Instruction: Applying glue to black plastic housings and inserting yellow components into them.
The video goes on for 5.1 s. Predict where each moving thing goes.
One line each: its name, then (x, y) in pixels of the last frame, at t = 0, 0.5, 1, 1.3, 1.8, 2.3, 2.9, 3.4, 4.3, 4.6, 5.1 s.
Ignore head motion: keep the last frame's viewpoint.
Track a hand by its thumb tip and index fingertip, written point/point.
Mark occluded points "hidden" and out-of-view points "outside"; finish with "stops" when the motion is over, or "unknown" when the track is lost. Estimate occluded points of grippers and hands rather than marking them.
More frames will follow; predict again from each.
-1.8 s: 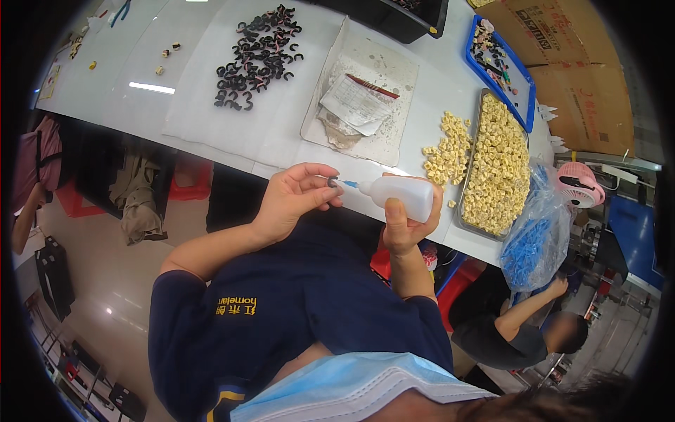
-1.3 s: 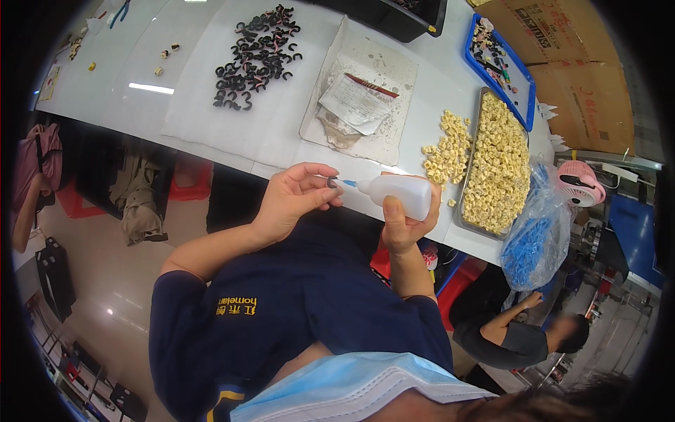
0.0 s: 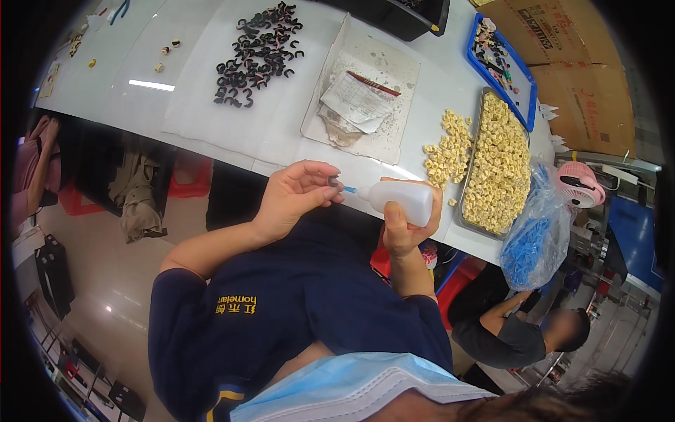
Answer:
white glue bottle with blue nozzle: (400, 199) (402, 200) (403, 200) (402, 198) (408, 135) (400, 138) stops
black curved plastic housing: hidden hidden hidden hidden (330, 180) (334, 181) (334, 179) (341, 183) (341, 214) stops
small yellow insert: hidden hidden hidden hidden hidden hidden (399, 162) (351, 189) (345, 216) stops
right hand: (386, 200)/(409, 183) (387, 200)/(411, 182) (387, 201)/(412, 183) (387, 200)/(411, 182) (406, 140)/(420, 128) (448, 124)/(449, 121) (399, 163)/(388, 151) (347, 191)/(357, 182) (338, 227)/(351, 207) (335, 234)/(348, 208) (333, 235)/(345, 207)

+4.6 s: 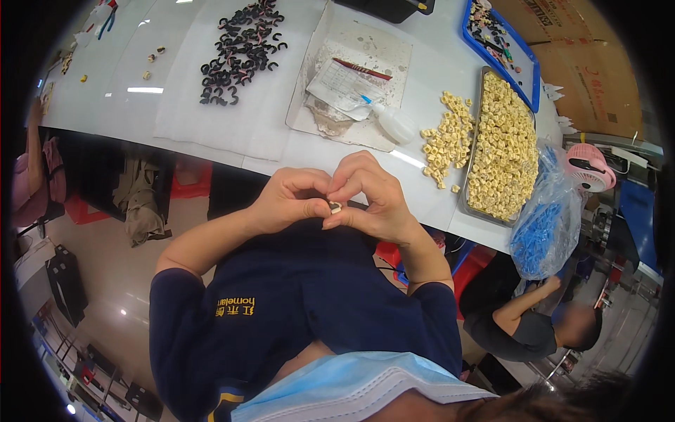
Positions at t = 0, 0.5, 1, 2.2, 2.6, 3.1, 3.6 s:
white glue bottle with blue nozzle: (392, 124) (392, 124) (392, 124) (392, 124) (395, 122) (425, 151) (399, 188)
black curved plastic housing: (332, 206) (331, 208) (327, 184) (141, 72) stops
small yellow insert: (335, 208) (335, 210) (328, 190) (141, 73) stops
left hand: (329, 219)/(336, 206) (325, 215)/(337, 200) (316, 181)/(334, 185) (195, 73)/(204, 50) (197, 74)/(196, 59) (316, 180)/(323, 161) (314, 186)/(321, 165)
right hand: (326, 228)/(337, 200) (324, 230)/(333, 200) (337, 193)/(340, 175) (373, 159)/(379, 145) (397, 128)/(412, 113) (415, 156)/(432, 138) (382, 198)/(404, 171)

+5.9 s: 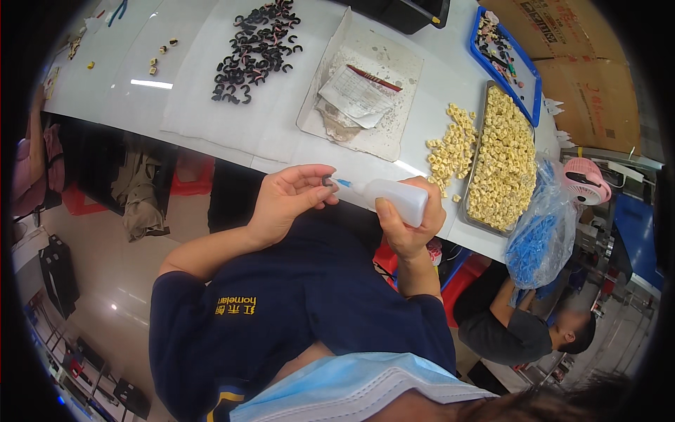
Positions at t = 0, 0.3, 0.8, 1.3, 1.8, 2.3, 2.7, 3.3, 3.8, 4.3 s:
white glue bottle with blue nozzle: (395, 198) (398, 199) (397, 196) (394, 195) (394, 195) (423, 179) (422, 172) (408, 190) (404, 192) hidden
right hand: (376, 198)/(400, 186) (377, 198)/(402, 185) (379, 193)/(402, 181) (377, 191)/(400, 181) (373, 194)/(397, 183) (421, 185)/(431, 162) (432, 179)/(427, 155) (402, 198)/(425, 171) (392, 196)/(418, 172) unknown

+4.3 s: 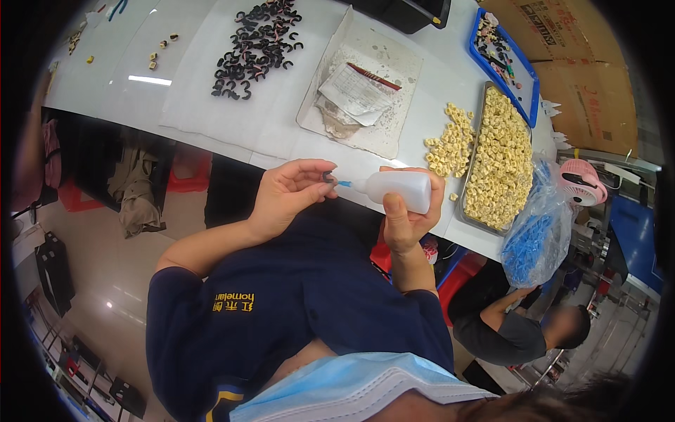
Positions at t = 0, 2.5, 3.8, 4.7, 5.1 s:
white glue bottle with blue nozzle: hidden (399, 187) (402, 123) stops

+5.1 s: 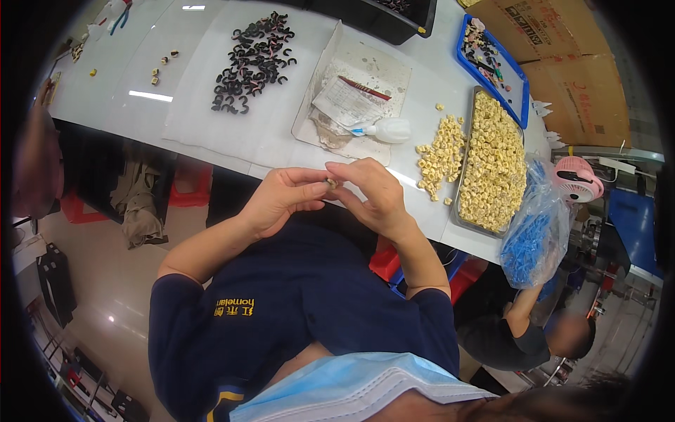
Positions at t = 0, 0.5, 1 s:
black curved plastic housing: (329, 184) (326, 204) (325, 201)
small yellow insert: (333, 184) (329, 207) (329, 205)
left hand: (318, 184)/(330, 176) (319, 206)/(328, 196) (319, 204)/(331, 197)
right hand: (335, 190)/(331, 165) (328, 215)/(329, 197) (328, 211)/(328, 193)

